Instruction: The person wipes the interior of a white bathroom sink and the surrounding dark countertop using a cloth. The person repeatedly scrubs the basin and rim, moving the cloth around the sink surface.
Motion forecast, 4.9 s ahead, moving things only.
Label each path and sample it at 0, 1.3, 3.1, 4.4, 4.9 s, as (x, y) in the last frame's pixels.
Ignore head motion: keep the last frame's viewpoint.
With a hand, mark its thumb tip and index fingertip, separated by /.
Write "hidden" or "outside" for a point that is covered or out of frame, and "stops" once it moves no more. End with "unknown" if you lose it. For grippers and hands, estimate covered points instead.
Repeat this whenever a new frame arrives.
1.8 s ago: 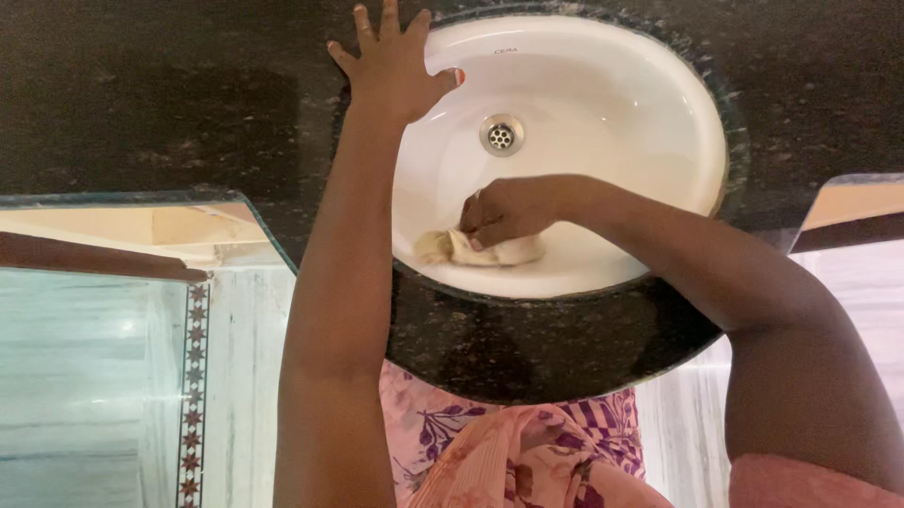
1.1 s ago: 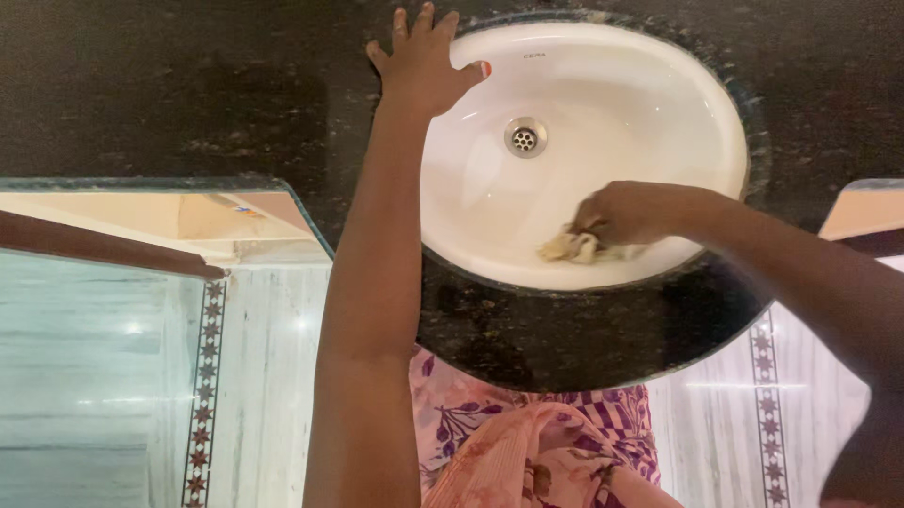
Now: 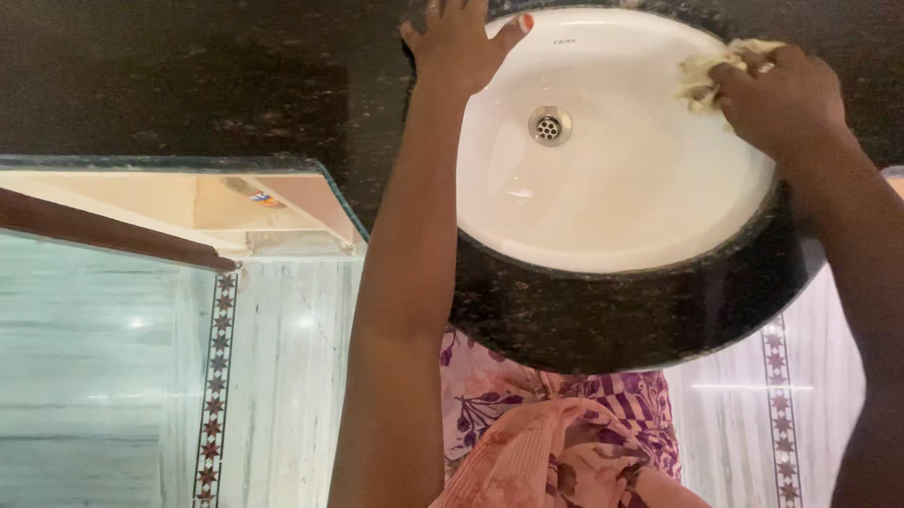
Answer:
cream cleaning cloth: (727, 75) (644, 38) (622, 184) (419, 167) (408, 46)
right hand: (718, 102)/(722, 74) (633, 73)/(614, 54) (613, 205)/(596, 187) (426, 243)/(389, 183) (364, 96)/(353, 14)

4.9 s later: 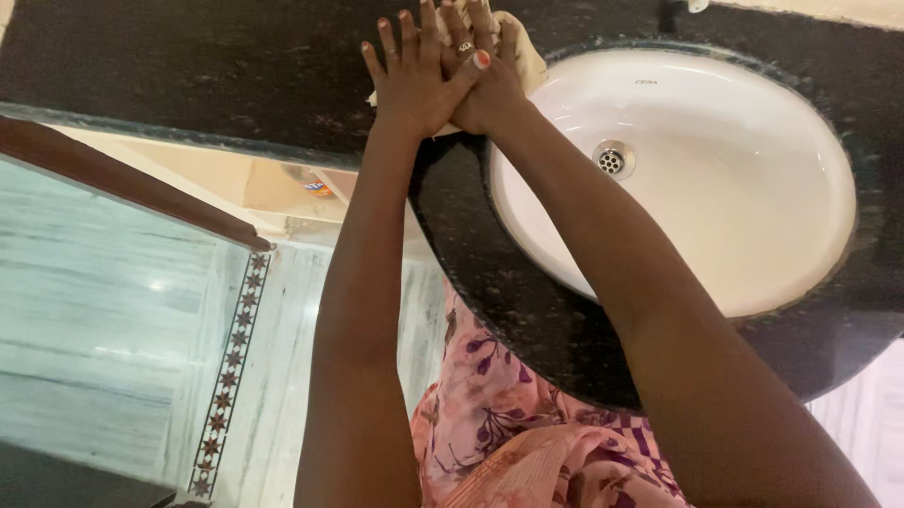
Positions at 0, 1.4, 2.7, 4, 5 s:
cream cleaning cloth: (473, 63) (475, 225) (847, 204) (521, 102) (655, 281)
left hand: (487, 66)/(425, 1) (515, 298)/(432, 225) (541, 69)/(490, 17) (546, 39)/outside (551, 67)/(502, 12)
right hand: (422, 108)/(423, 26) (444, 289)/(421, 227) (796, 237)/(847, 179) (511, 146)/(500, 82) (643, 305)/(675, 250)

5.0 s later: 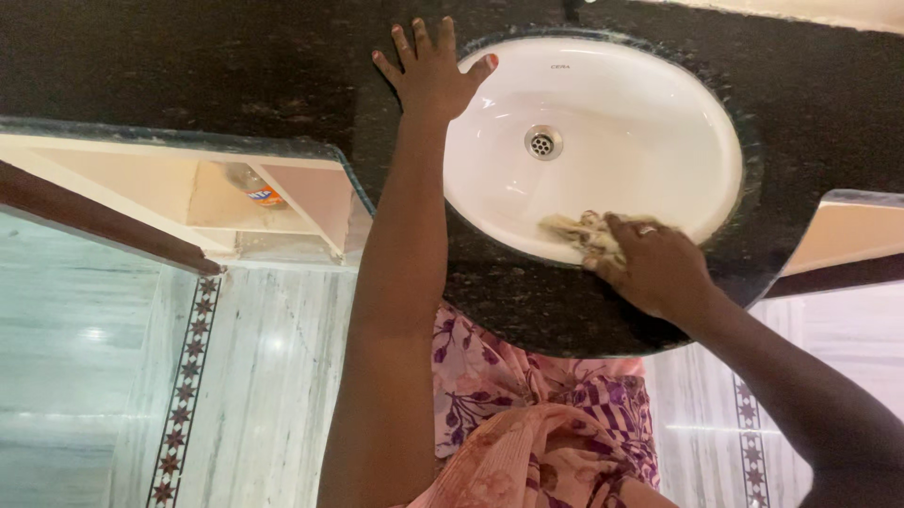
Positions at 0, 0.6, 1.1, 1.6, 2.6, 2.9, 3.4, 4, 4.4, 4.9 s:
cream cleaning cloth: (600, 237) (564, 174) (466, 172) (692, 225) (504, 47) (637, 57) (723, 235) (635, 326) (736, 259) (619, 294)
left hand: (491, 62)/(444, 18) (492, 66)/(443, 15) (488, 64)/(439, 12) (487, 62)/(442, 11) (492, 45)/(430, 2) (492, 48)/(436, 4) (488, 65)/(435, 14) (703, 428)/(692, 316) (788, 355)/(804, 265) (687, 401)/(643, 297)
right hand: (593, 257)/(613, 209) (561, 209)/(559, 180) (465, 199)/(466, 166) (691, 254)/(684, 226) (510, 83)/(502, 49) (640, 92)/(632, 38) (702, 243)/(731, 242) (622, 364)/(642, 310) (738, 296)/(748, 245) (635, 327)/(639, 276)

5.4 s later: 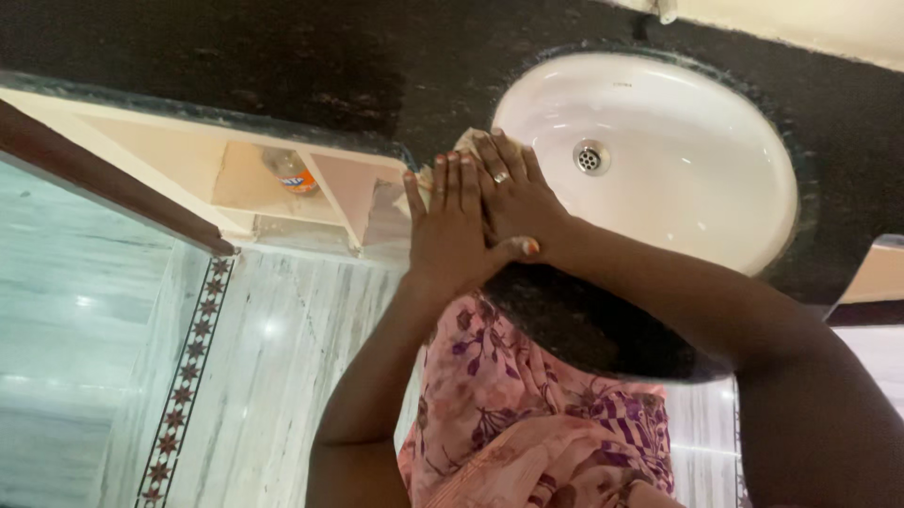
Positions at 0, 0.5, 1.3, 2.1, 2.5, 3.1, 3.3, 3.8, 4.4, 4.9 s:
cream cleaning cloth: (470, 167) (422, 17) (495, 254) (557, 302) (452, 139) (412, 30) (426, 33) (458, 178) (499, 269) (465, 51)
left hand: (536, 242)/(467, 154) (486, 33)/outside (592, 325)/(504, 233) (609, 407)/(550, 312) (499, 223)/(422, 143) unknown
right hand: (473, 216)/(472, 150) (425, 85)/(420, 6) (520, 276)/(499, 219) (560, 352)/(566, 285) (434, 195)/(432, 127) (403, 74)/(402, 11) (415, 90)/(409, 13) (464, 231)/(446, 172) (494, 333)/(474, 276) (460, 81)/(462, 28)

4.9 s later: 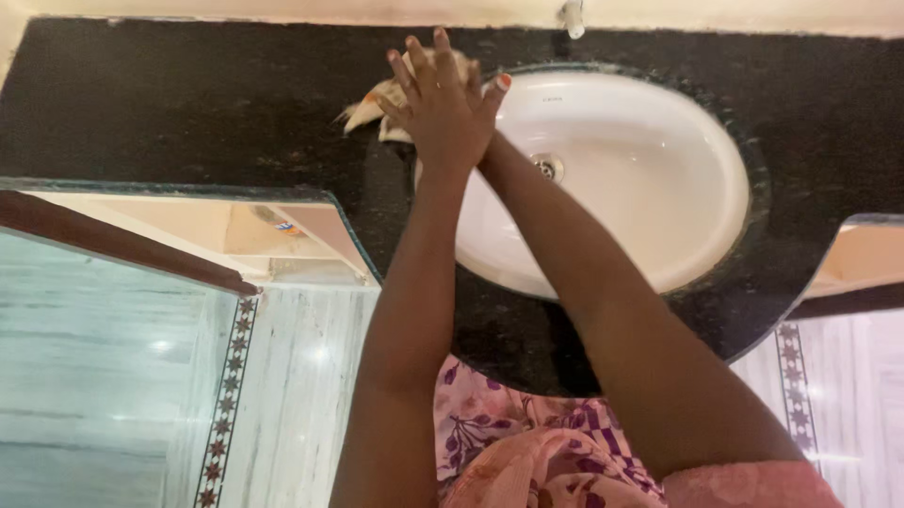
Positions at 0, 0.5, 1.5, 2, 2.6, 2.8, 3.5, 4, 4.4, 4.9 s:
cream cleaning cloth: (403, 93) (627, 101) (742, 163) (548, 77) (713, 250) (603, 304) (734, 244) (617, 105) (457, 105) (712, 151)
left hand: (504, 79)/(435, 30) (460, 111)/(391, 69) (477, 137)/(422, 85) (480, 139)/(428, 83) (476, 131)/(431, 81) (477, 130)/(436, 82) (477, 132)/(438, 85) (476, 93)/(422, 60) (470, 80)/(418, 58) (472, 91)/(426, 58)
right hand: (408, 119)/(401, 71) (617, 144)/(620, 81) (726, 176)/(771, 136) (562, 107)/(566, 52) (695, 271)/(723, 227) (576, 306)/(613, 271) (700, 264)/(741, 219) (616, 104)/(644, 78) (451, 139)/(438, 112) (695, 193)/(701, 139)

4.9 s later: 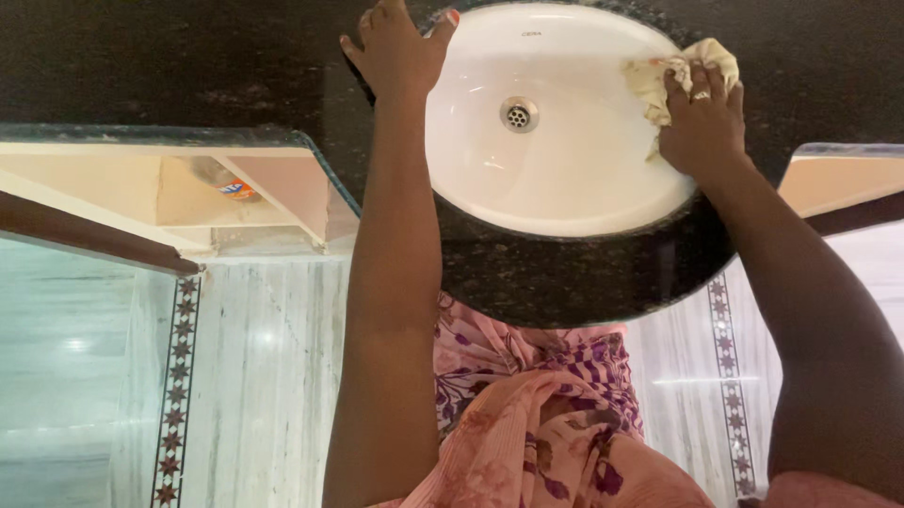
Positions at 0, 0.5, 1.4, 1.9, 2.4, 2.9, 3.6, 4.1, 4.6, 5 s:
cream cleaning cloth: (681, 82) (562, 238) (650, 12) (477, 31) (559, 202) (552, 165) (520, 214) (660, 173) (472, 267) (353, 119)
left hand: (449, 22)/outside (446, 41)/outside (438, 16)/outside (435, 19)/outside (431, 32)/outside (443, 39)/outside (453, 36)/outside (535, 99)/(495, 22) (571, 345)/(511, 254) (412, 131)/(338, 79)
right hand: (666, 125)/(670, 71) (558, 273)/(572, 224) (613, 60)/outside (507, 76)/(461, 45) (562, 207)/(568, 199) (570, 178)/(564, 158) (550, 222)/(519, 214) (657, 210)/(643, 183) (511, 332)/(480, 289) (362, 201)/(331, 139)

